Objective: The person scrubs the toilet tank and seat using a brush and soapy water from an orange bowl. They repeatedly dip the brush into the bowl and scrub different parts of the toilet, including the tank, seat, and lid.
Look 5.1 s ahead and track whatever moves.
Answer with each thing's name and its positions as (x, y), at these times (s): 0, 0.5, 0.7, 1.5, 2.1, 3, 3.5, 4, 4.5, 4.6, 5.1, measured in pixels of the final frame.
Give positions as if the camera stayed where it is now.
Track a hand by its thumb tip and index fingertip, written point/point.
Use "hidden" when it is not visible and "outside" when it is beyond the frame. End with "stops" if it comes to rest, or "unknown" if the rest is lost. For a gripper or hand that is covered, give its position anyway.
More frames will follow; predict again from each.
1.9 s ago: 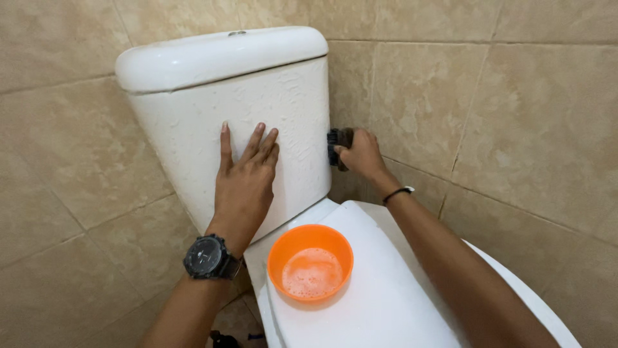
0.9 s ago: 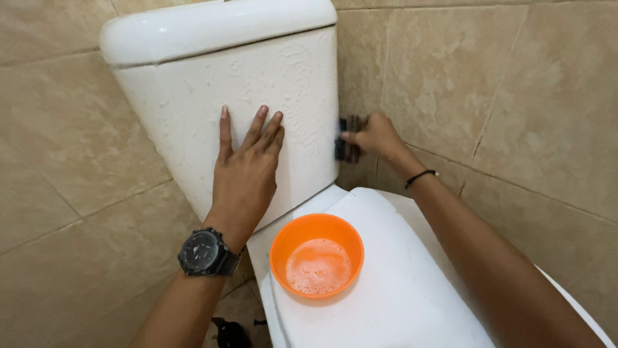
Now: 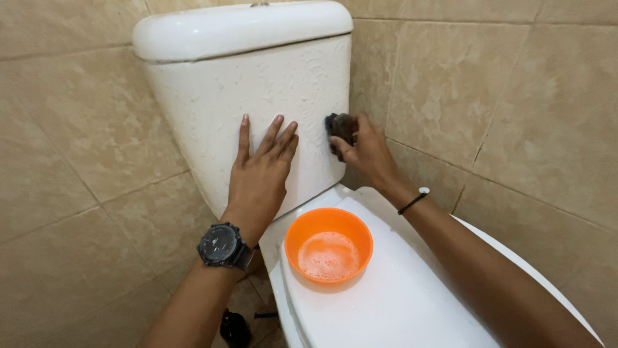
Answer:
dark scrub brush: (339, 131) (346, 138) (333, 145) (334, 167) (334, 167) (351, 161) (349, 169) (360, 148) (357, 157) (358, 167) (357, 166)
left hand: (265, 172)/(292, 136) (264, 170)/(292, 137) (264, 175)/(292, 137) (265, 173)/(292, 138) (268, 178)/(293, 140) (281, 195)/(294, 145) (270, 178)/(296, 144) (273, 176)/(298, 146) (271, 177)/(299, 146) (272, 178)/(298, 147) (268, 182)/(294, 150)
right hand: (334, 141)/(348, 126) (337, 147)/(355, 131) (327, 155)/(344, 137) (331, 175)/(342, 155) (330, 177)/(338, 152) (344, 169)/(360, 151) (346, 177)/(361, 159) (359, 152)/(367, 143) (355, 159)/(361, 151) (353, 168)/(362, 160) (352, 165)/(361, 156)

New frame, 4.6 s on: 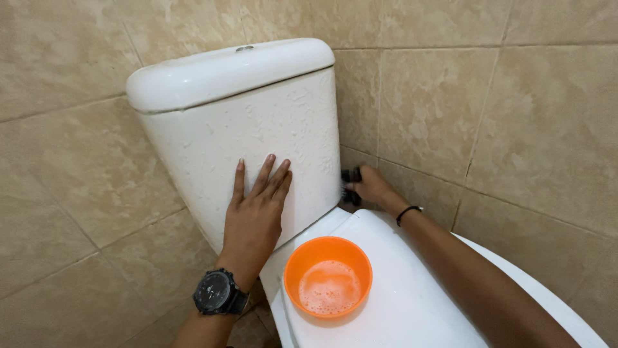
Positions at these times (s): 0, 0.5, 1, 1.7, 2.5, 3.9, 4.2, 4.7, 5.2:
dark scrub brush: (351, 185) (350, 184) (343, 179) (320, 184) (329, 195) (337, 200) (325, 237) (321, 213) (330, 202)
orange plastic bowl: (327, 277) (327, 277) (327, 277) (327, 277) (327, 277) (308, 232) (314, 233) (320, 237) (316, 219)
left hand: (263, 205)/(287, 173) (260, 209)/(283, 177) (257, 224)/(279, 194) (259, 230)/(275, 206) (269, 228)/(279, 207) (308, 274)/(289, 271) (316, 280)/(297, 269) (325, 282)/(299, 273) (327, 271)/(302, 275)
right hand: (347, 186)/(355, 177) (345, 183)/(354, 173) (337, 181)/(343, 176) (316, 194)/(329, 177) (325, 201)/(334, 182) (332, 193)/(343, 196) (312, 243)/(343, 235) (313, 220)/(332, 208) (328, 205)/(335, 199)

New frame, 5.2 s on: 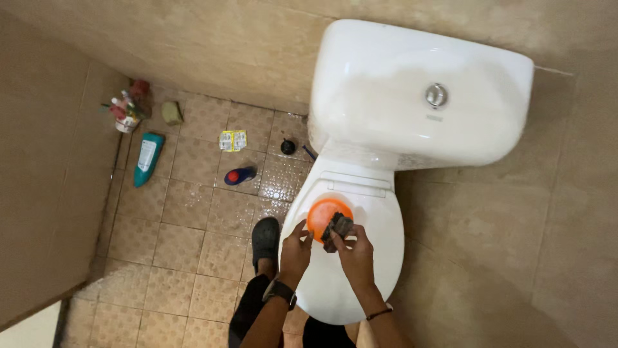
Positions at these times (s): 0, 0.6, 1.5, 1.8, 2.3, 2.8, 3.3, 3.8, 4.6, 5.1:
dark scrub brush: (337, 230) (360, 209) (317, 173) (333, 178) (323, 176) (348, 183) (309, 176) (360, 187) (360, 192) (321, 179)
orange plastic bowl: (329, 219) (326, 247) stops
left hand: (311, 232)/(304, 218) (302, 228)/(299, 221) (312, 210)/(298, 185) (313, 214)/(301, 188) (316, 212)/(302, 187) (314, 216)/(301, 191) (316, 215)/(300, 188) stops
right hand: (333, 233)/(342, 229) (359, 219)/(366, 204) (323, 183)/(320, 168) (339, 188)/(334, 173) (330, 186)/(326, 172) (353, 192)/(351, 178) (323, 188)/(312, 172) (364, 197)/(365, 182) (365, 200)/(365, 186) (329, 188)/(325, 174)

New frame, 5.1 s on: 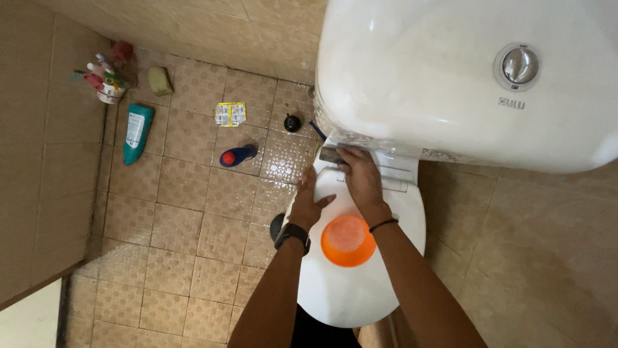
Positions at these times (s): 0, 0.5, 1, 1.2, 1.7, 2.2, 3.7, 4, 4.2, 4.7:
dark scrub brush: (334, 156) (376, 163) (326, 156) (338, 158) (365, 163) (354, 159) (325, 147) (350, 148) (369, 152) (333, 147)
right hand: (343, 166)/(338, 149) (383, 174)/(381, 156) (340, 167)/(329, 149) (346, 168)/(339, 151) (370, 172)/(368, 156) (361, 169)/(356, 151) (342, 160)/(330, 139) (360, 162)/(357, 142) (379, 167)/(377, 147) (346, 163)/(344, 139)

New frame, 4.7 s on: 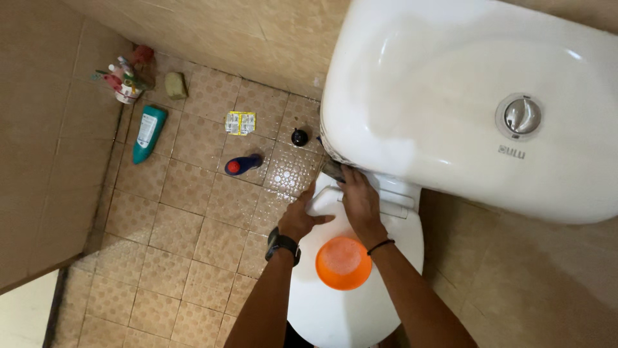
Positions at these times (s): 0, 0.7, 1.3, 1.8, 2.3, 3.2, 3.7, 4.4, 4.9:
dark scrub brush: (334, 171) (350, 182) (367, 186) (336, 178) (377, 191) (385, 192) (349, 184) (385, 194) (339, 180)
right hand: (345, 189)/(346, 165) (366, 196)/(358, 174) (377, 204)/(375, 184) (351, 192)/(342, 172) (385, 208)/(383, 190) (392, 204)/(392, 187) (356, 194)/(352, 177) (394, 208)/(392, 189) (350, 192)/(343, 173)

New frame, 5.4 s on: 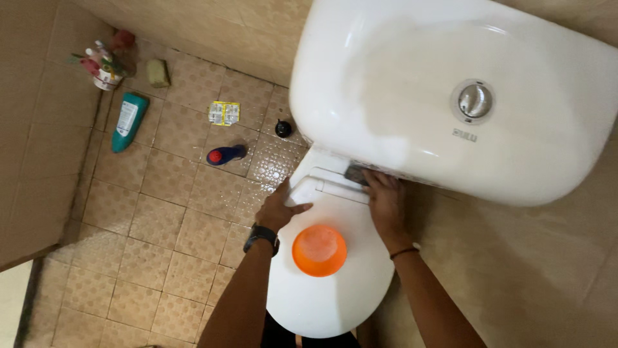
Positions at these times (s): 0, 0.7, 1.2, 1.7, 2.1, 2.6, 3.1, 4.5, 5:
dark scrub brush: (358, 174) (356, 180) (372, 185) (382, 184) (364, 180) (389, 187) (362, 181) (354, 179) (387, 189)
right hand: (367, 189)/(364, 170) (367, 195)/(361, 175) (382, 198)/(377, 179) (389, 197)/(387, 179) (374, 193)/(368, 174) (395, 201)/(396, 183) (371, 194)/(366, 176) (364, 192)/(358, 174) (391, 201)/(394, 184)

